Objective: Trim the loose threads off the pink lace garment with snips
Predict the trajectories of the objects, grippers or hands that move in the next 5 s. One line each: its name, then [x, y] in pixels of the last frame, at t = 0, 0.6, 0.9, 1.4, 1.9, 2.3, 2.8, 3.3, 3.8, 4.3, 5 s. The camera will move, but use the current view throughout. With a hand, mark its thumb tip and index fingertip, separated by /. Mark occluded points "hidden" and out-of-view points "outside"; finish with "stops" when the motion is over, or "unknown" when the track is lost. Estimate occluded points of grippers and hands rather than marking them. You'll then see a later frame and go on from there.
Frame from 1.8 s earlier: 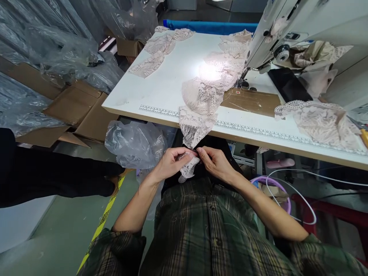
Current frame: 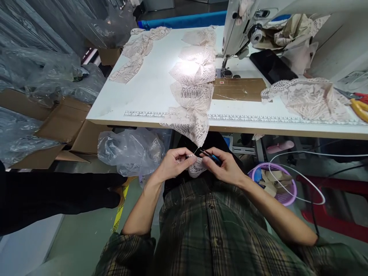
blue-handled thread snips: [212, 157] [200, 155] [201, 153] [204, 149] [193, 183] [200, 156] [206, 147] [215, 146] [234, 141] [219, 139] [214, 195]
pink lace piece: [196, 166] [189, 166] [190, 167] [184, 162] [178, 161] [175, 165] [186, 160] [188, 158] stops
pink lace piece: [187, 124] [187, 124] [187, 124] [187, 124] [187, 124] [187, 124] [187, 124] [187, 124] [187, 124] [188, 128] [194, 197]
pink lace piece: [193, 94] [193, 94] [193, 94] [193, 94] [193, 94] [193, 94] [193, 94] [193, 94] [193, 94] [193, 94] [182, 142]
pink lace piece: [193, 72] [193, 72] [193, 72] [193, 72] [193, 72] [193, 72] [193, 72] [193, 72] [193, 72] [193, 72] [184, 105]
chain of pink lace pieces: [200, 42] [200, 42] [200, 42] [200, 42] [200, 42] [200, 42] [200, 42] [200, 42] [200, 42] [200, 42] [202, 56]
left hand: [198, 159]/[195, 162] [196, 157]/[196, 158] [199, 158]/[199, 158] [177, 145]/[173, 144] [180, 167]/[181, 171] [188, 170]/[185, 169] [183, 159]/[182, 157] [180, 145]/[178, 144] [190, 137]/[191, 140] [182, 135]/[180, 136] [201, 170]/[201, 172]
right hand: [203, 160]/[201, 163] [201, 154]/[198, 160] [201, 153]/[200, 158] [195, 150]/[197, 153] [184, 198]/[178, 182] [193, 161]/[192, 160] [197, 149]/[202, 153] [208, 145]/[205, 147] [225, 135]/[218, 144] [205, 136]/[209, 141] [204, 199]/[201, 205]

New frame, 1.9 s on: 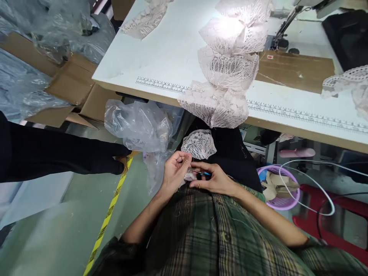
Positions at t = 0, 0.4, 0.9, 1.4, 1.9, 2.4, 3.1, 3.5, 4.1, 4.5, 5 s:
blue-handled thread snips: [202, 174] [215, 147] [222, 138] [232, 139] [268, 139] [248, 133] [227, 195] [217, 154] [226, 146] [233, 141] [242, 134]
pink lace piece: [195, 150] [191, 154] [201, 150] [204, 147] stops
pink lace piece: [216, 106] [216, 106] [216, 106] [216, 106] [216, 106] [215, 111] [210, 196] [207, 176] [205, 173] [205, 166] [190, 148]
pink lace piece: [228, 69] [228, 69] [228, 69] [228, 69] [228, 69] [228, 69] [207, 128] [210, 115] [210, 115] [210, 115] [210, 120]
pink lace piece: [233, 36] [233, 36] [233, 36] [233, 36] [233, 36] [233, 36] [218, 79] [218, 78] [218, 78] [218, 78] [215, 75]
pink lace piece: hidden hidden hidden hidden hidden hidden [250, 33] [245, 37] [245, 37] [245, 37] [247, 26]
left hand: [192, 155]/[190, 158] [199, 160]/[195, 158] [195, 146]/[193, 143] [193, 130]/[191, 128] [212, 123]/[208, 127] [201, 120]/[197, 120] [222, 166]/[216, 166] [214, 161]/[210, 157] [212, 156]/[209, 157] [210, 151]/[204, 152] [221, 152]/[219, 153]
right hand: [190, 188]/[185, 169] [207, 152]/[205, 150] [212, 138]/[215, 144] [225, 137]/[220, 138] [259, 130]/[242, 139] [231, 126]/[232, 133] [215, 197]/[210, 201] [224, 150]/[220, 166] [216, 150]/[214, 161] [224, 143]/[216, 150] [227, 133]/[228, 133]

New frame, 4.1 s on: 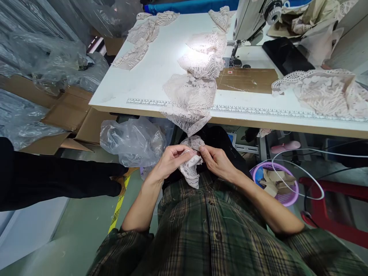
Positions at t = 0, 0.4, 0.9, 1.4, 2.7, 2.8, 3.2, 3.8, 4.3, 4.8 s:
blue-handled thread snips: [208, 145] [213, 140] [218, 133] [220, 160] hidden hidden [240, 140] [218, 140] [244, 77] [222, 57]
pink lace piece: [190, 169] [191, 163] [176, 150] hidden hidden hidden [225, 151] [202, 158] [201, 123] [203, 85]
pink lace piece: [189, 120] [189, 120] [188, 125] [198, 177] [198, 152] [199, 153] [226, 151] [204, 158] [200, 114] [201, 80]
pink lace piece: [190, 92] [190, 92] [189, 90] [195, 113] [191, 112] stops
pink lace piece: [202, 64] [202, 64] [202, 56] [205, 79] stops
chain of pink lace pieces: [213, 38] [213, 38] [216, 26] [220, 39] [217, 47] stops
left hand: [196, 155]/[195, 157] [194, 151]/[192, 154] [205, 151]/[205, 153] [201, 145]/[210, 149] [208, 145]/[204, 150] [209, 146]/[206, 149] [194, 145]/[193, 140] [213, 140]/[210, 131] [186, 108]/[192, 93] [210, 44]/[207, 44]
right hand: [199, 149]/[201, 161] [205, 143]/[202, 150] [206, 134]/[208, 134] [210, 166]/[209, 170] [209, 142]/[212, 153] [208, 142]/[209, 149] [229, 144]/[225, 147] [218, 139]/[205, 149] [227, 86]/[221, 96] [210, 70]/[216, 77]

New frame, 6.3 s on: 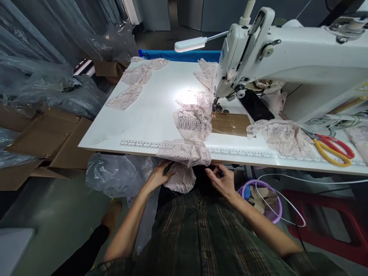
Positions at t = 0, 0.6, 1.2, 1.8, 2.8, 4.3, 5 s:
blue-handled thread snips: [217, 172] [209, 227] [189, 183] [187, 183] hidden [197, 185] [213, 179]
pink lace piece: [185, 152] [187, 217] [179, 211] [179, 209] [182, 199] [191, 193] [188, 194]
pink lace piece: [194, 123] [188, 160] [191, 149] stops
left hand: [175, 172]/[175, 163] [179, 202]/[197, 197] [188, 190]/[186, 191] [188, 186]/[185, 190] [192, 185]/[188, 189] [193, 188]/[194, 187] [193, 187]/[191, 190]
right hand: [205, 172]/[206, 168] [195, 240]/[210, 242] [191, 186]/[198, 197] [190, 185]/[193, 195] [193, 181]/[193, 190] [200, 182]/[204, 196] [192, 182]/[196, 190]

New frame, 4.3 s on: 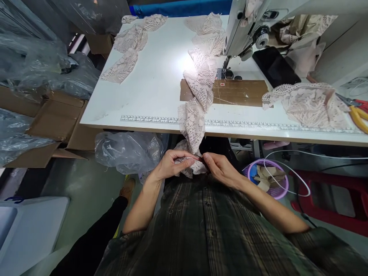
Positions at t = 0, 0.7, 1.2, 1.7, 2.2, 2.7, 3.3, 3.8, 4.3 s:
blue-handled thread snips: [201, 159] [218, 154] [230, 150] [217, 166] [214, 157] [206, 150] [207, 158] [217, 145] [213, 201]
pink lace piece: [194, 166] [192, 167] [215, 159] [203, 173] [191, 171] [187, 159] [191, 157] [188, 160] hidden
pink lace piece: [192, 125] [192, 125] [192, 125] [192, 125] [192, 125] [192, 125] [192, 125] [194, 125] [194, 195]
pink lace piece: [201, 88] [201, 88] [201, 88] [201, 88] [201, 88] [201, 88] [201, 88] [201, 88] [190, 134]
chain of pink lace pieces: [206, 44] [206, 44] [206, 44] [206, 44] [206, 44] [206, 44] [206, 44] [206, 44] [204, 58]
left hand: [196, 162]/[197, 162] [197, 160]/[195, 164] [186, 160]/[186, 152] [209, 161]/[203, 160] [183, 171]/[183, 169] [177, 153]/[174, 157] [190, 161]/[194, 158] [177, 152]/[178, 147] [196, 170]/[206, 170]
right hand: [204, 156]/[208, 170] [196, 156]/[200, 164] [222, 152]/[221, 155] [208, 154]/[202, 165] [202, 158]/[205, 159] [196, 151]/[200, 152] [198, 152]/[202, 153] [202, 144]/[202, 145] [197, 215]/[203, 213]

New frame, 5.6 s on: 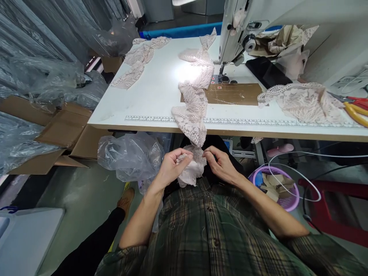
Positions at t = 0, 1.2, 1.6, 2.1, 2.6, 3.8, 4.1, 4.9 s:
blue-handled thread snips: [204, 154] [213, 184] [198, 161] [196, 158] [207, 165] [194, 181] [208, 168] [210, 143]
pink lace piece: [191, 169] [198, 182] [193, 171] [191, 173] [195, 172] [177, 188] [188, 175] [188, 163]
pink lace piece: [191, 124] [197, 176] [193, 171] [191, 173] [195, 172] [178, 188] [188, 175] [188, 163]
pink lace piece: [194, 97] [186, 135] [185, 130] stops
chain of pink lace pieces: [198, 65] [196, 77] stops
left hand: [194, 157]/[192, 158] [200, 166]/[199, 167] [196, 164]/[195, 164] [193, 161]/[193, 163] [190, 160]/[190, 157] [186, 176]/[179, 166] [191, 189]/[190, 173] [164, 150]/[163, 145]
right hand: [204, 153]/[205, 160] [207, 187]/[198, 185] [201, 159]/[204, 172] [196, 156]/[196, 166] [196, 169]/[201, 171] [178, 197]/[180, 179] [197, 172]/[200, 176] [198, 143]/[199, 147]

